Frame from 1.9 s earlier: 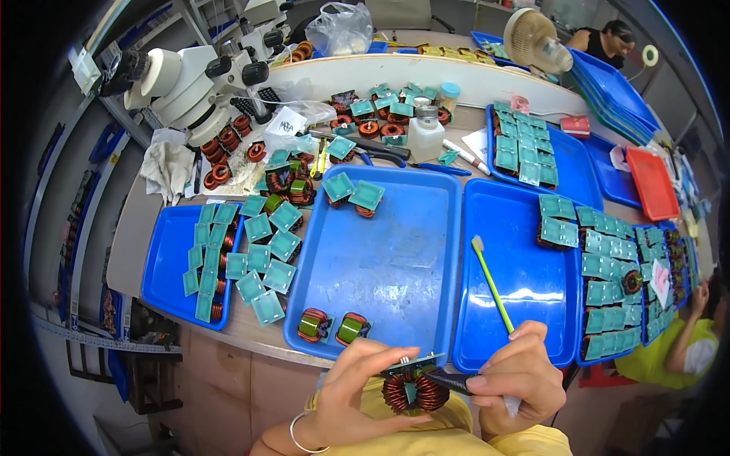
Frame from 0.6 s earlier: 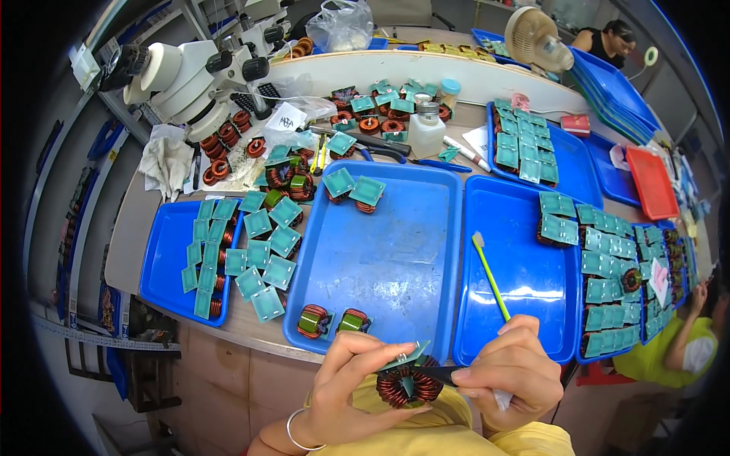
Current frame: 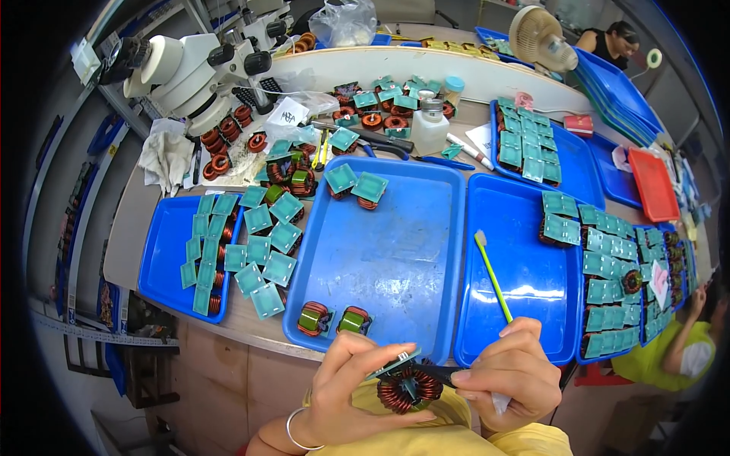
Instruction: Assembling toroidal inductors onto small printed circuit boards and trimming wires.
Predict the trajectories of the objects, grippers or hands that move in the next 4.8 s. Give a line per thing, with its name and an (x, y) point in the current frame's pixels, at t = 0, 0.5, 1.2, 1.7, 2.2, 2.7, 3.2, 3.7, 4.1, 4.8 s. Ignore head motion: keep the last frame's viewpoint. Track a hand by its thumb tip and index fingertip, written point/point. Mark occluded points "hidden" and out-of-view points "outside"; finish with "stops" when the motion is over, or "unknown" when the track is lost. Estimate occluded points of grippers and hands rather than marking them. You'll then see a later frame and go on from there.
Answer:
copper toroidal inductor on teal board: (407, 383) (408, 384) (407, 381) (405, 378) (405, 377) (408, 374) (424, 383) (420, 388) (409, 388) (413, 392)
black cone-shaped glue applicator: (443, 375) (442, 374) (440, 372) (438, 373) (437, 371) (477, 373) (465, 324) (471, 322) (475, 317) (443, 389)
left hand: (426, 413)/(407, 348) (428, 411)/(412, 346) (429, 403)/(411, 344) (427, 403)/(409, 341) (426, 401)/(408, 340) (422, 407)/(402, 340) (418, 420)/(412, 349) (421, 426)/(406, 352) (420, 421)/(402, 349) (427, 423)/(415, 364)
right hand: (445, 389)/(456, 376) (444, 387)/(456, 375) (442, 390)/(447, 375) (440, 391)/(444, 376) (438, 389)/(442, 374) (455, 403)/(483, 368) (421, 419)/(476, 329) (416, 426)/(481, 323) (430, 416)/(482, 319) (447, 399)/(457, 381)

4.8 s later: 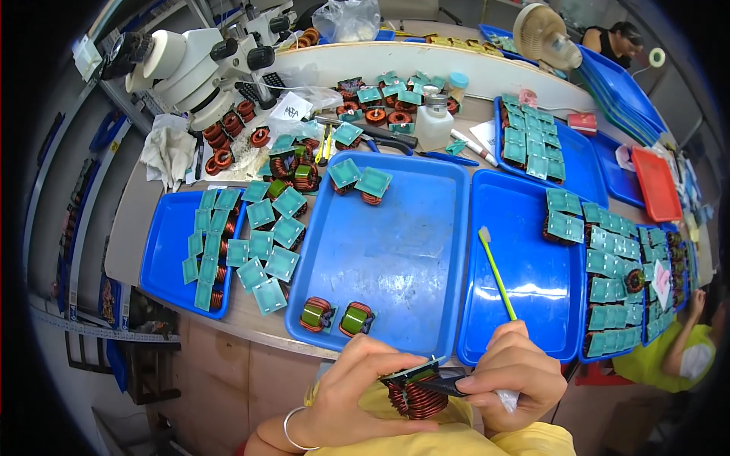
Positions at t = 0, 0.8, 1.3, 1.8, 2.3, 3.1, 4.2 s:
copper toroidal inductor on teal board: (416, 390) (415, 383) (414, 382) (406, 376) (409, 382) (410, 388) (430, 379)
black cone-shaped glue applicator: (447, 386) (438, 377) (437, 375) (514, 329) (450, 318) (455, 317) (498, 316)
left hand: (429, 421)/(419, 361) (426, 407)/(419, 358) (428, 408)/(420, 357) (421, 417)/(395, 328) (424, 411)/(413, 344) (426, 425)/(405, 349) (429, 417)/(413, 344)
right hand: (451, 397)/(462, 379) (445, 391)/(448, 374) (445, 387)/(450, 372) (506, 381)/(526, 321) (422, 411)/(459, 315) (427, 417)/(467, 310) (435, 410)/(509, 317)

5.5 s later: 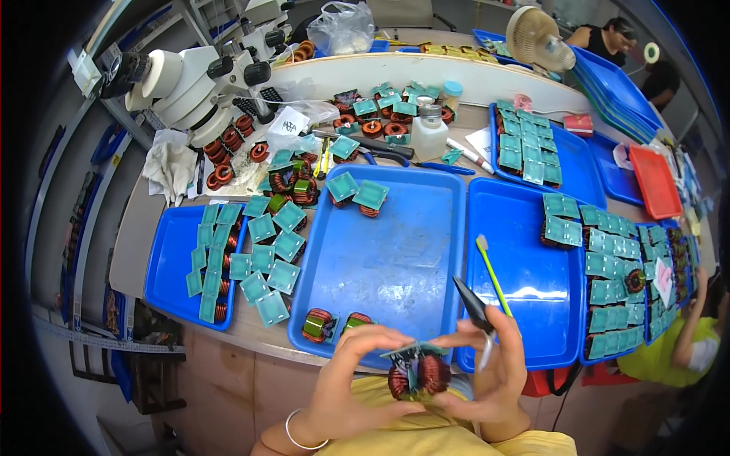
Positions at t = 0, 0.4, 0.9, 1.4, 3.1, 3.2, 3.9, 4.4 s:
copper toroidal inductor on teal board: (417, 370) (400, 362) (393, 339) (377, 337) (383, 342) stops
copper toroidal inductor on teal board: (370, 197) (370, 197) (370, 197) (370, 197) (421, 289) (424, 305) (431, 394) (439, 392)
black cone-shaped glue applicator: (474, 308) (424, 290) (449, 280) (441, 286) (495, 287) (494, 287) (508, 322) (514, 334)
left hand: (418, 403)/(396, 339) (403, 387)/(411, 352) (395, 359)/(395, 327) (374, 360)/(375, 325) (404, 317)/(422, 258) (405, 331)/(425, 268) (402, 398)/(428, 357) (418, 417)/(429, 362)
right hand: (426, 397)/(484, 309) (409, 364)/(431, 286) (427, 342)/(456, 279) (424, 347)/(446, 287) (442, 351)/(503, 289) (439, 355)/(503, 292) (437, 422)/(519, 322) (433, 420)/(519, 340)

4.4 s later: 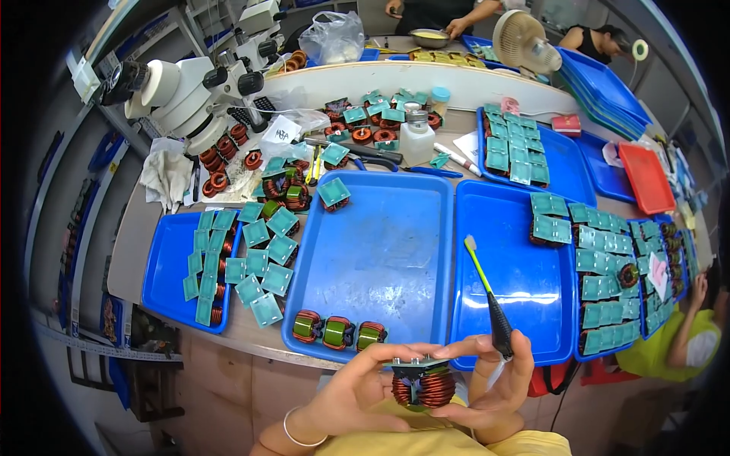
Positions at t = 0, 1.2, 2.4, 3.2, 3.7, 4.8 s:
copper toroidal inductor on teal board: (422, 382) (403, 381) (399, 379) (393, 377) (396, 378) (393, 373)
black cone-shaped glue applicator: (500, 327) (449, 393) (444, 379) stops
left hand: (406, 411)/(417, 357) (415, 420)/(409, 362) (414, 419)/(403, 361) (412, 418)/(387, 360) (415, 417)/(394, 359) (418, 414)/(393, 358)
right hand: (423, 416)/(504, 333) (445, 403)/(462, 392) (444, 390)/(455, 380) (442, 387)/(449, 381) (445, 388)/(453, 380) (440, 392)/(450, 383)

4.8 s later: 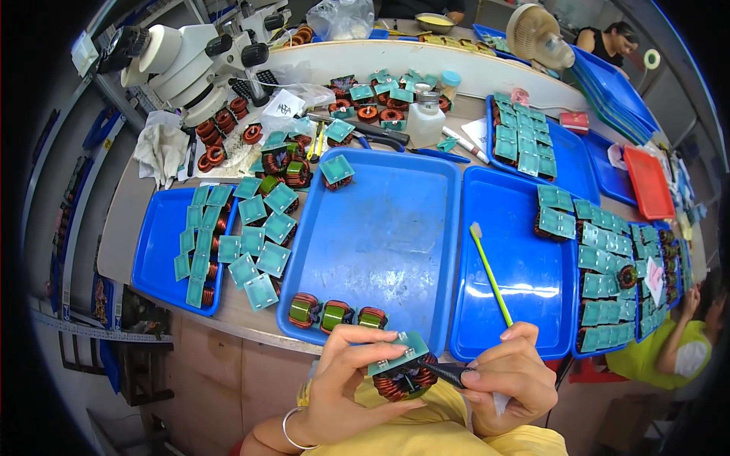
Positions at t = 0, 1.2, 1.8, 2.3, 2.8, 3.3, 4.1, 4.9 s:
copper toroidal inductor on teal board: (403, 367) (403, 361) (429, 373) (409, 369) (413, 379) (416, 381) (425, 383) (417, 382)
black cone-shaped glue applicator: (452, 373) (435, 387) (477, 319) (476, 301) (467, 316) (470, 323) (494, 322) (478, 307)
left hand: (422, 408)/(401, 349) (420, 399)/(398, 344) (416, 407)/(409, 327) (419, 408)/(415, 327) (418, 415)/(408, 348) (414, 415)/(406, 345) (414, 415)/(408, 350) (415, 420)/(395, 357)
right hand: (448, 386)/(462, 378) (433, 400)/(442, 387) (415, 406)/(484, 323) (422, 408)/(485, 307) (419, 410)/(472, 319) (416, 413)/(476, 324) (416, 419)/(509, 327) (424, 412)/(485, 307)

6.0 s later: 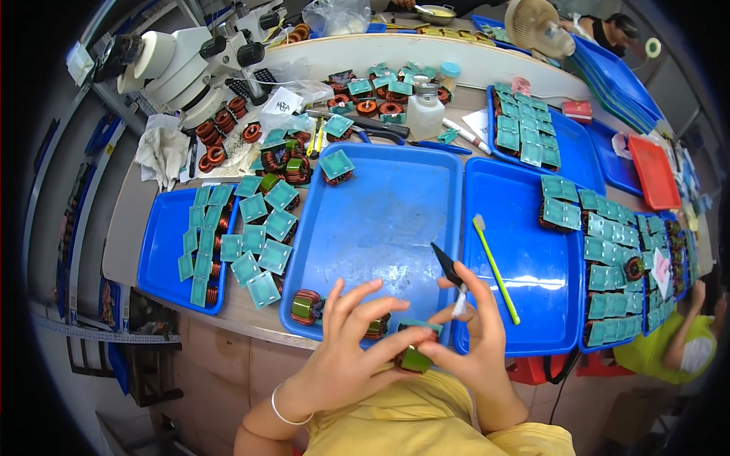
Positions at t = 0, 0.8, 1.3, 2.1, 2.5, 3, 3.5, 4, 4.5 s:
copper toroidal inductor on teal board: (416, 347) (413, 326) stops
copper toroidal inductor on teal board: (336, 166) (336, 166) (349, 175) (396, 362) (411, 368) (421, 360) (417, 364) (415, 361) (414, 358)
black cone-shaped glue applicator: (448, 267) (479, 253) (485, 268) (475, 295) (490, 302) (476, 371) (451, 372) (447, 368) (447, 366)
left hand: (408, 374)/(424, 337) (394, 306)/(395, 257) (350, 193)/(342, 153) (414, 399)/(398, 331) (416, 400)/(403, 336) (421, 400)/(400, 331) (418, 395)/(398, 340) unknown
right hand: (417, 347)/(460, 266) (453, 315)/(485, 252) (453, 327)/(491, 264) (422, 388)/(483, 296) (428, 398)/(496, 305) (455, 397)/(493, 363) (445, 390)/(455, 377) (449, 379)/(453, 374) (449, 377)/(453, 370)

